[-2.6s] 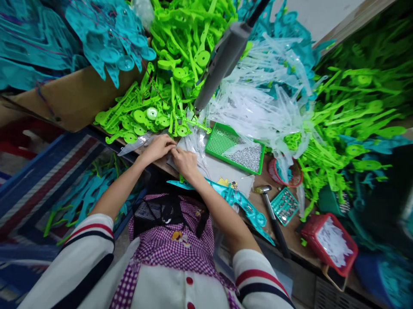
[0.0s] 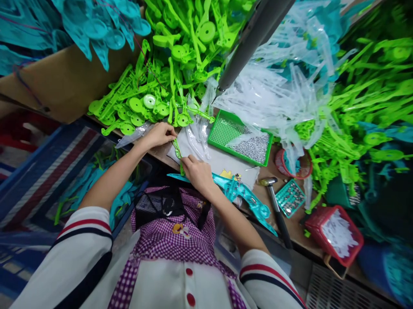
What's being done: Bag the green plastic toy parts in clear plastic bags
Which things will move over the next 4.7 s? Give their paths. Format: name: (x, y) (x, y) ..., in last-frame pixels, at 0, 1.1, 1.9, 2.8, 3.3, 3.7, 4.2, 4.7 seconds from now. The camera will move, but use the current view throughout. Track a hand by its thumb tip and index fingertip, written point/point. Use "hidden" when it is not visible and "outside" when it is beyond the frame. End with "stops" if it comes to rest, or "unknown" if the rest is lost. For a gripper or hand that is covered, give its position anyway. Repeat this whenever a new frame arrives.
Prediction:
green plastic toy arm, ribbed half: (179, 155) (181, 159) (183, 163) (184, 163) (184, 162) (184, 163) (182, 163) (181, 165)
left hand: (175, 138)/(176, 138) (174, 137)/(176, 138) (178, 155)/(181, 152) (180, 155)/(180, 153) stops
right hand: (182, 164)/(181, 163) (188, 158)/(184, 158) (183, 152)/(180, 152) (179, 154)/(182, 158) (182, 153)/(182, 157) (181, 153)/(182, 157) (184, 157)/(184, 158) (183, 164)/(180, 162)

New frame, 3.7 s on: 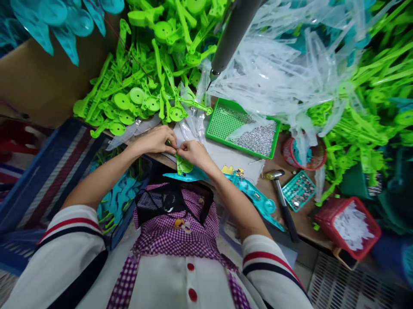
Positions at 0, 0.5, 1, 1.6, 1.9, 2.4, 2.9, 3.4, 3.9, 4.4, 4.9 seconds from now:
green plastic toy arm, ribbed half: (181, 160) (179, 161) (178, 163) (180, 161) (181, 162) (180, 162) (173, 146) stops
teal plastic toy bow body: (235, 181) (235, 181) (235, 181) (235, 181) (235, 186) (237, 186) (238, 186) (240, 186) (241, 187) (247, 192) (247, 193)
left hand: (175, 152)/(175, 151) (174, 151)/(174, 149) (177, 152)/(173, 150) (177, 152)/(181, 154) (176, 152)/(182, 153) (176, 150)/(183, 154) (190, 172)/(197, 171) stops
right hand: (177, 150)/(178, 154) (180, 154)/(180, 155) (179, 162)/(177, 159) (193, 169)/(184, 163) (200, 173)/(192, 167) (199, 178)/(193, 168) (200, 178)/(196, 171) (204, 171)/(203, 172) (202, 169)/(203, 171) (216, 174)/(215, 177) (216, 172)/(218, 177)

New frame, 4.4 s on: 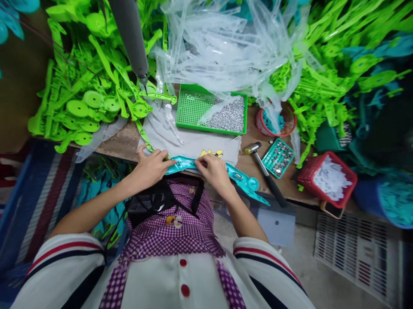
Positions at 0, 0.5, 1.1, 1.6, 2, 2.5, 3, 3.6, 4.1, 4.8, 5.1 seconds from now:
green plastic toy arm, ribbed half: (146, 141) (147, 142) (137, 145) (132, 142) (137, 145) (136, 142) (128, 135) (127, 134) (138, 152) (117, 146) (117, 146)
clear curved plastic piece: hidden hidden hidden hidden hidden hidden hidden hidden (158, 123) (163, 144) (145, 148)
teal plastic toy bow body: (226, 171) (226, 172) (215, 168) stops
left hand: (168, 163)/(175, 164) (167, 163)/(175, 164) (161, 160)/(165, 153) (149, 151)/(151, 147) (149, 150)/(153, 146) (139, 138)/(143, 133) (144, 135)/(147, 137) (139, 134)/(149, 124) (140, 135)/(146, 120) (134, 132)/(135, 119) (147, 152)/(141, 137)
right hand: (195, 161)/(195, 164) (196, 160)/(198, 164) (182, 140)/(179, 144) (156, 156)/(155, 150) (157, 154)/(156, 153) (160, 154)/(158, 153) (147, 149)/(143, 145) (149, 148)/(144, 143) (164, 140)/(158, 133) (172, 156)/(169, 151) (153, 164)/(146, 159)

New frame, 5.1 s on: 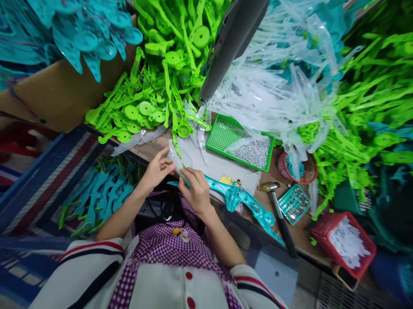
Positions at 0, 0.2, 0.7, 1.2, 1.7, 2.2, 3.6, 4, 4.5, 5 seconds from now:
green plastic toy arm, cover half: hidden hidden (181, 124) (181, 124) (181, 124) (181, 124) (181, 124) (183, 131) (174, 156) (177, 158)
left hand: (177, 164)/(172, 148) (174, 152)/(168, 141) (172, 148)/(166, 135) (177, 155)/(169, 139) (178, 157)/(170, 140) (176, 158)/(173, 141) (164, 149)/(165, 142) (180, 138)/(178, 128) (173, 157)/(169, 142) (160, 149)/(162, 145)
right hand: (179, 176)/(174, 170) (174, 174)/(172, 160) (193, 172)/(189, 165) (189, 173)/(186, 166) (189, 173)/(185, 167) (189, 173)/(185, 167) (185, 131)/(191, 132) (191, 140)/(192, 141) (183, 184)/(179, 166) (190, 182)/(186, 170)

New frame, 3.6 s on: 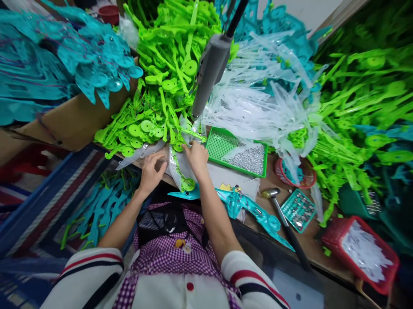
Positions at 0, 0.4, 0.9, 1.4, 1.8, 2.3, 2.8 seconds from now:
green plastic toy arm, cover half: (177, 139) (180, 144) (172, 166) (176, 168) (178, 171) (178, 172) (179, 174)
left hand: (163, 161)/(164, 154) (178, 150)/(176, 142) (172, 167)/(167, 154) (160, 161)/(162, 157) (168, 156)/(173, 152) (174, 156)/(177, 149) (174, 157)/(176, 150)
right hand: (183, 144)/(188, 144) (189, 151)/(190, 152) (181, 192)/(177, 175) (189, 190)/(184, 179) (190, 190)/(185, 179) (187, 189)/(183, 179) (186, 189)/(182, 181)

